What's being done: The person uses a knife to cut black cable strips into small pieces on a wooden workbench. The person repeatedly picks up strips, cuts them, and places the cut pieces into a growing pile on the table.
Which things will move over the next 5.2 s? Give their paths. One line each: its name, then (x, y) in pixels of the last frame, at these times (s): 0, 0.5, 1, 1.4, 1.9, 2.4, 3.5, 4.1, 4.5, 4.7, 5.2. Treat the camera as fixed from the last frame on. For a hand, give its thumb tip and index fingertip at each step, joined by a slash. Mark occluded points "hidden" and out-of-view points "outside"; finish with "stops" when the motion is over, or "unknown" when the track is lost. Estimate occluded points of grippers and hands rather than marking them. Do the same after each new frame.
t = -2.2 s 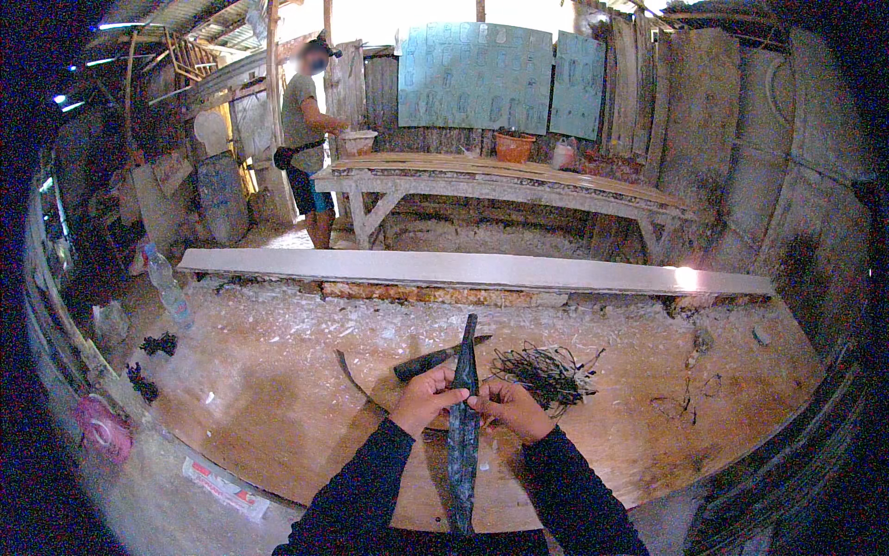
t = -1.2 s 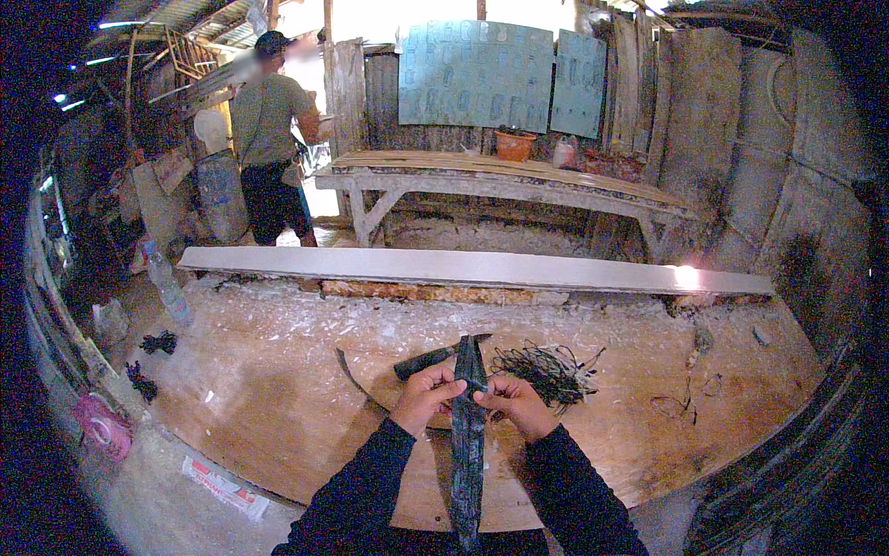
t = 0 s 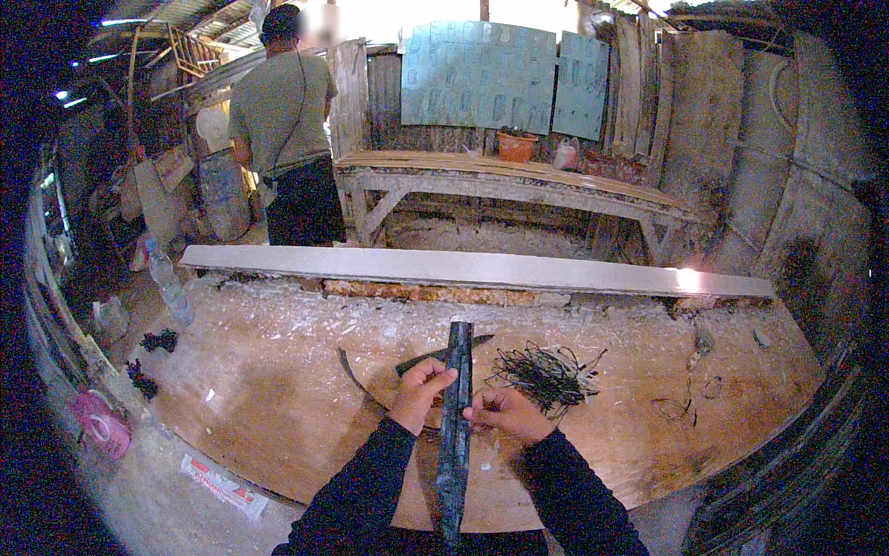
wide black rubber strip: (456, 424) (474, 400) (465, 391) (468, 389) (472, 383) (472, 384) (450, 391) (308, 342) (379, 355) (451, 378) (470, 389)
thin black rubber strip: hidden hidden hidden hidden hidden hidden hidden (506, 404) (499, 422) (507, 435) (507, 435)
left hand: (455, 372)/(451, 380) (482, 399)/(480, 398) (468, 383)/(470, 385) (474, 393)/(475, 385) (476, 393)/(475, 389) (474, 396)/(476, 388) (450, 378)/(453, 377) (290, 331)/(299, 330) (372, 338)/(375, 341) (462, 382)/(457, 378) (482, 399)/(477, 390)
right hand: (466, 414)/(476, 418) (489, 385)/(489, 389) (478, 398)/(482, 402) (486, 395)/(487, 397) (485, 397)/(487, 399) (484, 399)/(489, 400) (487, 404)/(491, 409) (498, 412)/(511, 406) (496, 403)/(507, 403) (493, 383)/(495, 388) (488, 391)/(487, 397)

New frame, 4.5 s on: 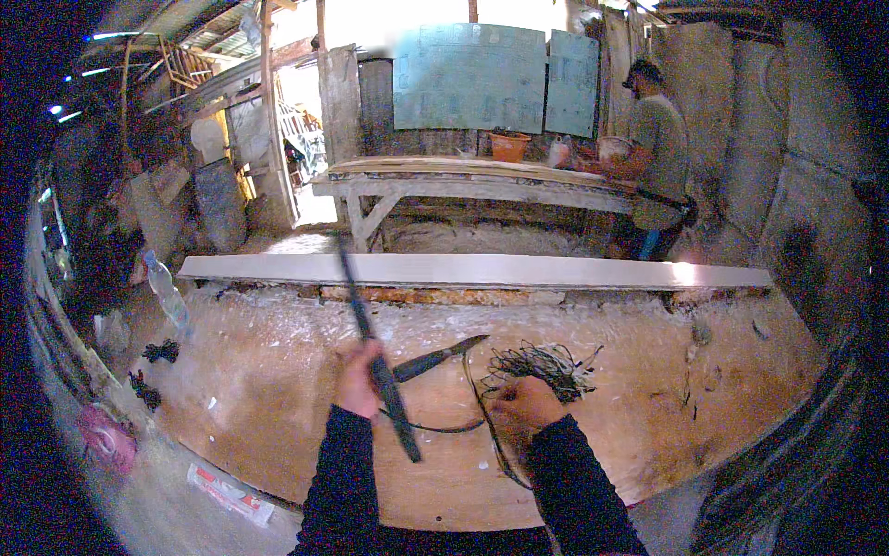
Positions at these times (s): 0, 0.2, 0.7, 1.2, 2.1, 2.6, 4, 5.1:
wide black rubber strip: (375, 359) (447, 379) (466, 389) (465, 389) (465, 391) (465, 395) (453, 399) (466, 392)
left hand: (368, 342)/(371, 345) (457, 383)/(452, 379) (478, 399)/(473, 390) (472, 393)/(470, 392) (470, 399)/(472, 393) (472, 396)/(477, 390) (456, 388)/(456, 383) (468, 398)/(470, 394)
right hand: (493, 403)/(504, 402) (489, 383)/(491, 388) (483, 391)/(482, 396) (481, 391)/(483, 392) (475, 400)/(479, 401) (478, 401)/(482, 401) (479, 387)/(472, 388) (475, 403)/(481, 401)

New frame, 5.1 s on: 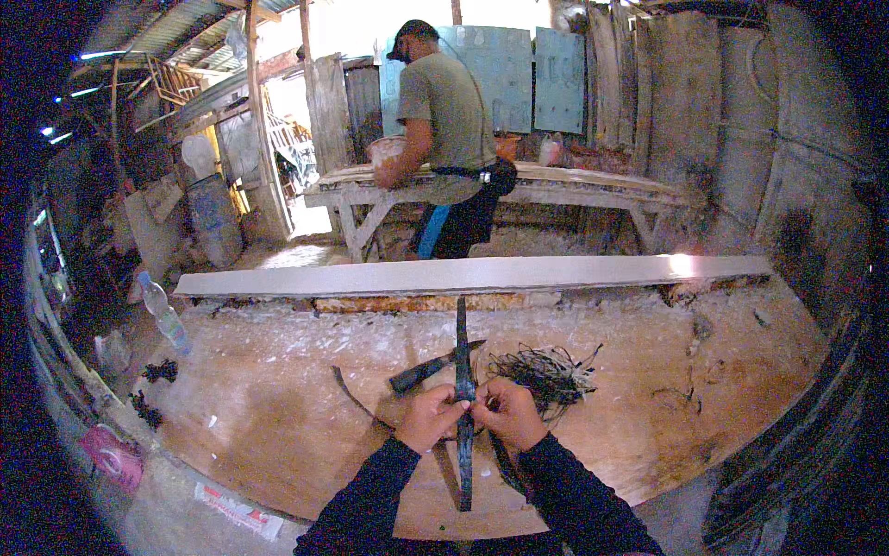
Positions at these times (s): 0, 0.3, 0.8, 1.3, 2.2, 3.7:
wide black rubber strip: (464, 400) (463, 400) (464, 406) (464, 405) (279, 378) (468, 402)
left hand: (467, 406)/(469, 402) (464, 407)/(466, 403) (466, 407)/(471, 399) (462, 403)/(464, 405) (273, 354)/(279, 349) (466, 399)/(459, 400)
right hand: (474, 411)/(480, 409) (470, 411)/(479, 406) (468, 408)/(479, 404) (475, 404)/(472, 413) (493, 413)/(499, 409) (476, 401)/(483, 401)

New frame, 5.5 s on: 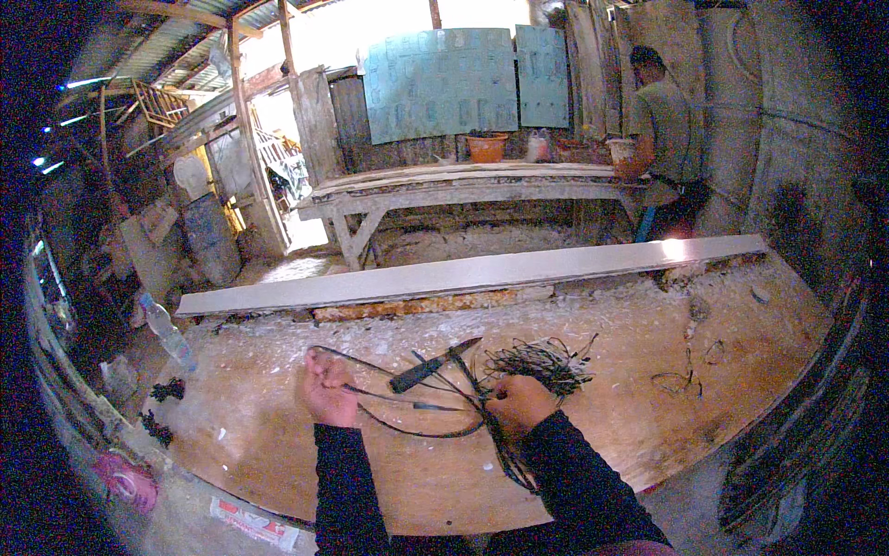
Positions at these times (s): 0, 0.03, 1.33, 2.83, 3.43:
wide black rubber strip: (322, 368) (322, 376) (426, 385) (453, 323) (453, 391)
left hand: (304, 359)/(311, 356) (297, 358)/(304, 355) (426, 384)/(425, 384) (440, 382)/(440, 379) (453, 388)/(451, 386)
right hand: (489, 406)/(498, 400) (490, 405)/(499, 400) (494, 364)/(484, 351) (493, 365)/(490, 356) (468, 398)/(466, 394)

